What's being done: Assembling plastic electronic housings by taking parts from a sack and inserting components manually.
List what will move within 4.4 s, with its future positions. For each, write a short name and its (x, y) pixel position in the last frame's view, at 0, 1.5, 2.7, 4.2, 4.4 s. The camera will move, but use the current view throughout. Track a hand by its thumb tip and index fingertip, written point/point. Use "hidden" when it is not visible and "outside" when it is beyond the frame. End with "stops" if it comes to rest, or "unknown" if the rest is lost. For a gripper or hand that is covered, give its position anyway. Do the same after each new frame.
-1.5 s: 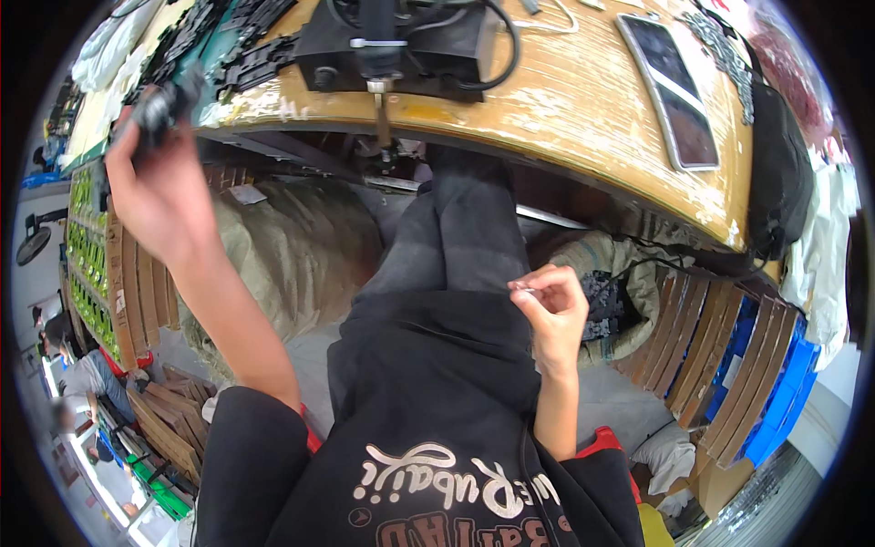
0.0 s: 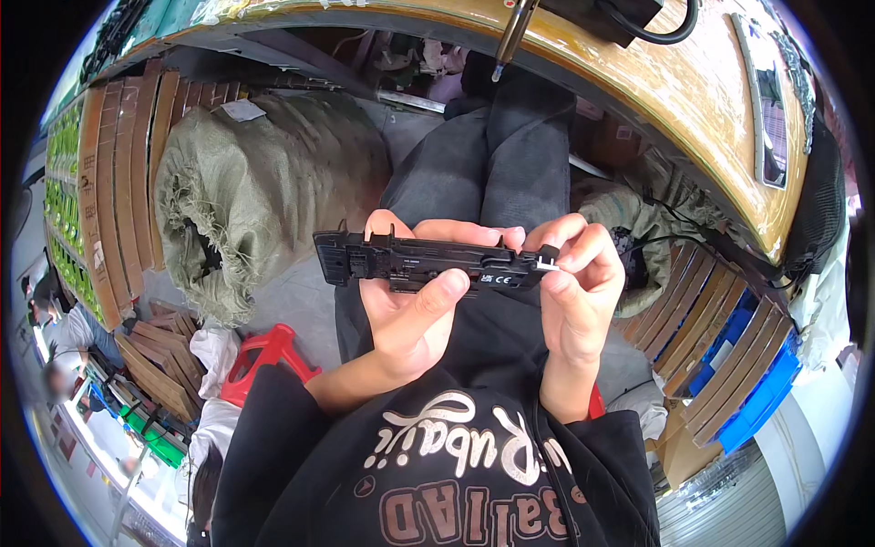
black plastic chassis housing: (435, 261) (465, 217) (478, 199) (503, 210) (635, 284)
small silver metal pin: (547, 267) (479, 114) (497, 81) hidden hidden
left hand: (456, 282)/(432, 248) (485, 176)/(472, 136) (504, 146)/(487, 102) (518, 195)/(499, 152) (429, 179)/(424, 156)
right hand: (538, 279)/(568, 267) (517, 248)/(519, 181) (513, 265)/(523, 178) (520, 260)/(523, 212) (637, 292)/(651, 274)

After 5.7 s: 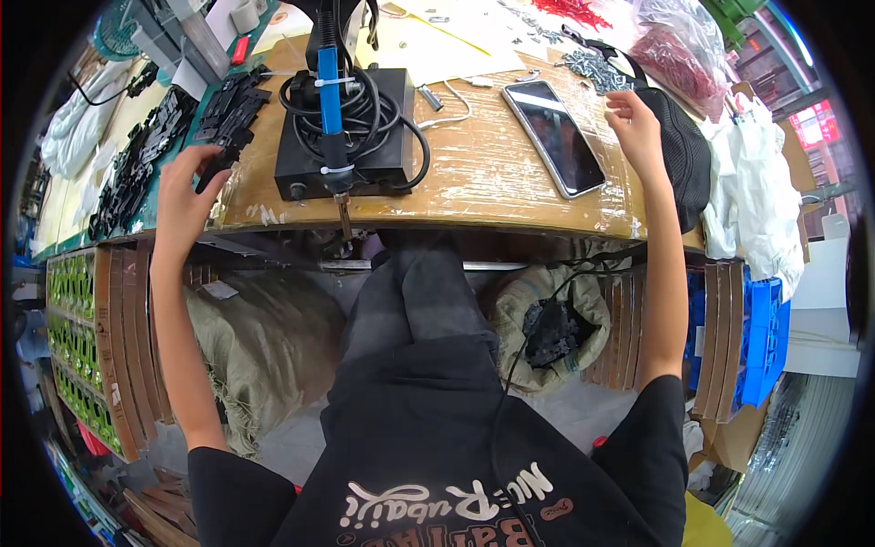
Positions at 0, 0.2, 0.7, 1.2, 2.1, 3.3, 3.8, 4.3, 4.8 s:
black plastic chassis housing: (219, 159) (196, 201) (233, 324) (370, 364) (414, 383) (437, 349) (376, 369) (374, 318) (370, 314)
small silver metal pin: hidden hidden hidden (501, 270) (440, 335) (445, 334) (419, 323) hidden hidden
left hand: (225, 176)/(218, 151) (199, 204)/(182, 185) (219, 324)/(219, 281) (351, 347)/(390, 319) (417, 351)/(451, 361) (428, 352)/(452, 357) (379, 346)/(417, 345) (376, 286)/(363, 268) (373, 281)/(360, 263)
right hand: (608, 113)/(609, 96) (590, 86)/(590, 78) (602, 84)/(604, 84) (514, 272)/(504, 260) (450, 335)/(452, 318) (455, 335)/(446, 321) (429, 323)/(419, 312) (413, 352)/(401, 322) (408, 354)/(400, 322)

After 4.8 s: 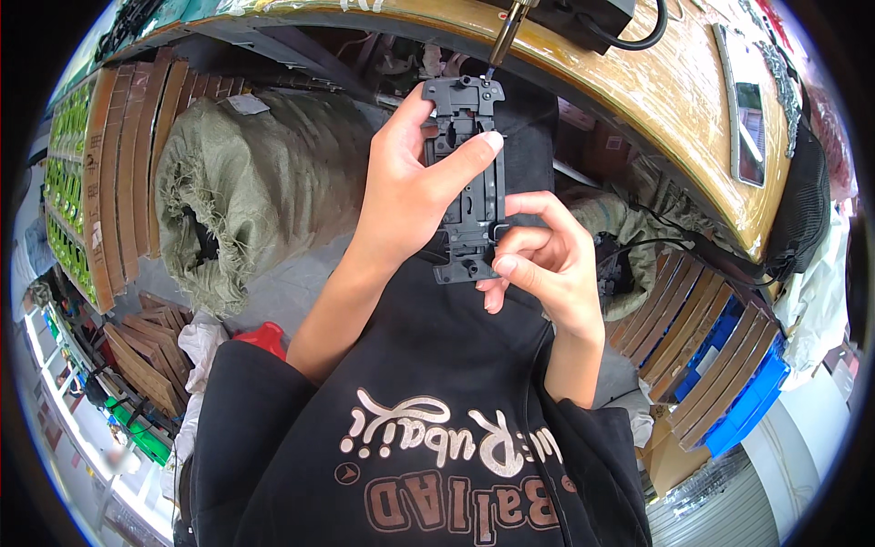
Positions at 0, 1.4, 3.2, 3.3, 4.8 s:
left hand: (495, 141)/(482, 108) (498, 123)/(485, 93) (312, 104)/(323, 97) (297, 96)/(308, 88) (366, 154)/(380, 110)
right hand: (499, 260)/(501, 210) (498, 248)/(501, 195) (624, 284)/(609, 282) (635, 294)/(622, 292) (774, 100)/(776, 111)

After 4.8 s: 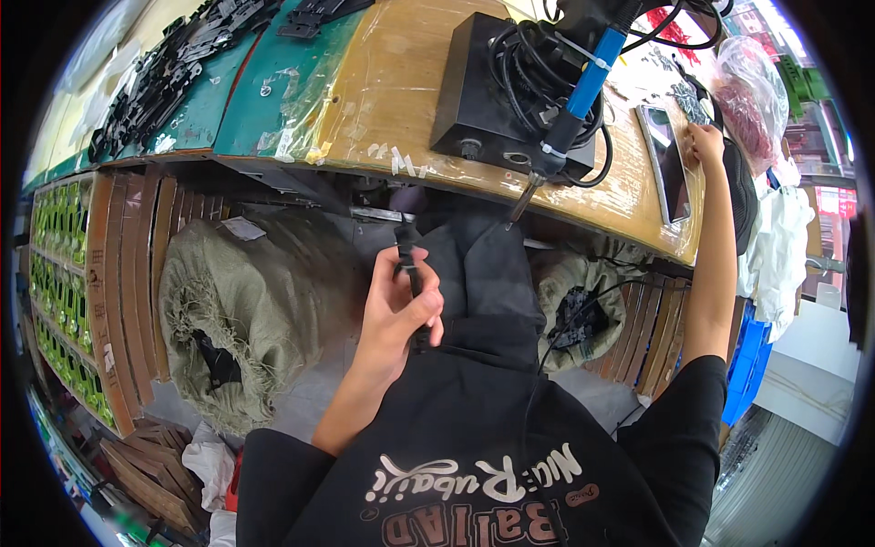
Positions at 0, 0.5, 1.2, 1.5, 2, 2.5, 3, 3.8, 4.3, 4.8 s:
black plastic chassis housing: (413, 284) (472, 337) (481, 361) (492, 370) (497, 372) (490, 376) (482, 375) (500, 298) stops
small silver metal pin: hidden (683, 211) (539, 350) (544, 348) (542, 350) (535, 355) hidden hidden hidden hidden
left hand: (429, 292)/(423, 253) (476, 340)/(507, 318) (476, 369)/(463, 295) (506, 381)/(473, 298) (504, 399)/(481, 313) (497, 405)/(484, 325) (493, 324)/(501, 306) (508, 270)/(498, 248) stops
right hand: (691, 126)/(694, 134) (683, 218)/(676, 207) (548, 352)/(551, 343) (552, 351)/(559, 342) (551, 354)/(559, 345) (545, 359)/(547, 344) (550, 328)/(553, 318) (527, 320)/(518, 293) stops

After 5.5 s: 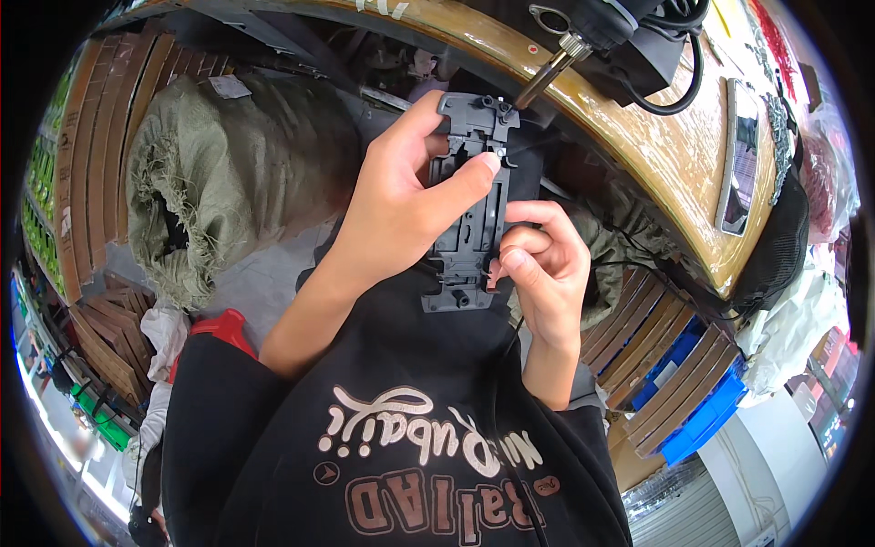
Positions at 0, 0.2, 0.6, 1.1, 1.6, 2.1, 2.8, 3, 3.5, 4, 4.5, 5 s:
black plastic chassis housing: (470, 208) (471, 207) (464, 187) (549, 306) (549, 289) hidden hidden hidden hidden hidden hidden hidden
black plastic chassis housing: hidden hidden hidden hidden hidden hidden hidden hidden (330, 208) (507, 297) (501, 311) (488, 314)
small silver metal pin: hidden hidden hidden hidden hidden hidden hidden hidden hidden (641, 297) (585, 292) (562, 281)
left hand: (493, 166)/(489, 125) (494, 166)/(492, 128) (480, 150)/(471, 117) (431, 189)/(433, 176) (324, 131)/(327, 120) unknown
right hand: (506, 252)/(508, 210) (507, 256)/(509, 210) (485, 234)/(495, 188) (558, 323)/(561, 304) (558, 294)/(564, 289) (718, 346)/(727, 349) (761, 134)/(765, 131) (757, 135)/(759, 135) (794, 204)/(792, 195) (639, 299)/(651, 295) (589, 297)/(603, 290) (569, 287)/(579, 282)

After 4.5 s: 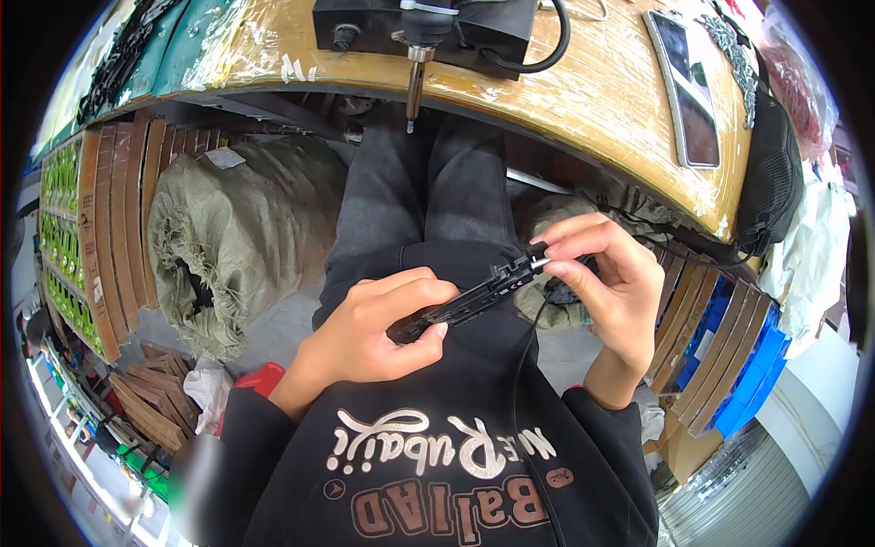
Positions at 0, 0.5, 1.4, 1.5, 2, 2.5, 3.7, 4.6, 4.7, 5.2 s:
black plastic chassis housing: (468, 299) (453, 303) (446, 300) (444, 299) (415, 294) (403, 290) (409, 222) stops
small silver metal pin: (540, 263) (518, 258) (504, 258) (504, 255) (491, 256) hidden hidden hidden hidden hidden
left hand: (438, 326)/(449, 295) (424, 331)/(438, 302) (414, 326)/(428, 301) (415, 328)/(429, 301) (386, 241)/(430, 258) (425, 232)/(441, 228) (404, 161)/(401, 147) (402, 151)/(398, 136) (403, 149)/(400, 135) (401, 163)/(397, 146)
right hand: (547, 267)/(558, 256) (526, 263)/(534, 256) (518, 258)/(523, 254) (517, 255)/(523, 250) (501, 258)/(499, 242) (471, 234)/(465, 215) (442, 257)/(436, 216) (435, 250)/(433, 210) (437, 249)/(435, 208) (433, 258)/(430, 218)

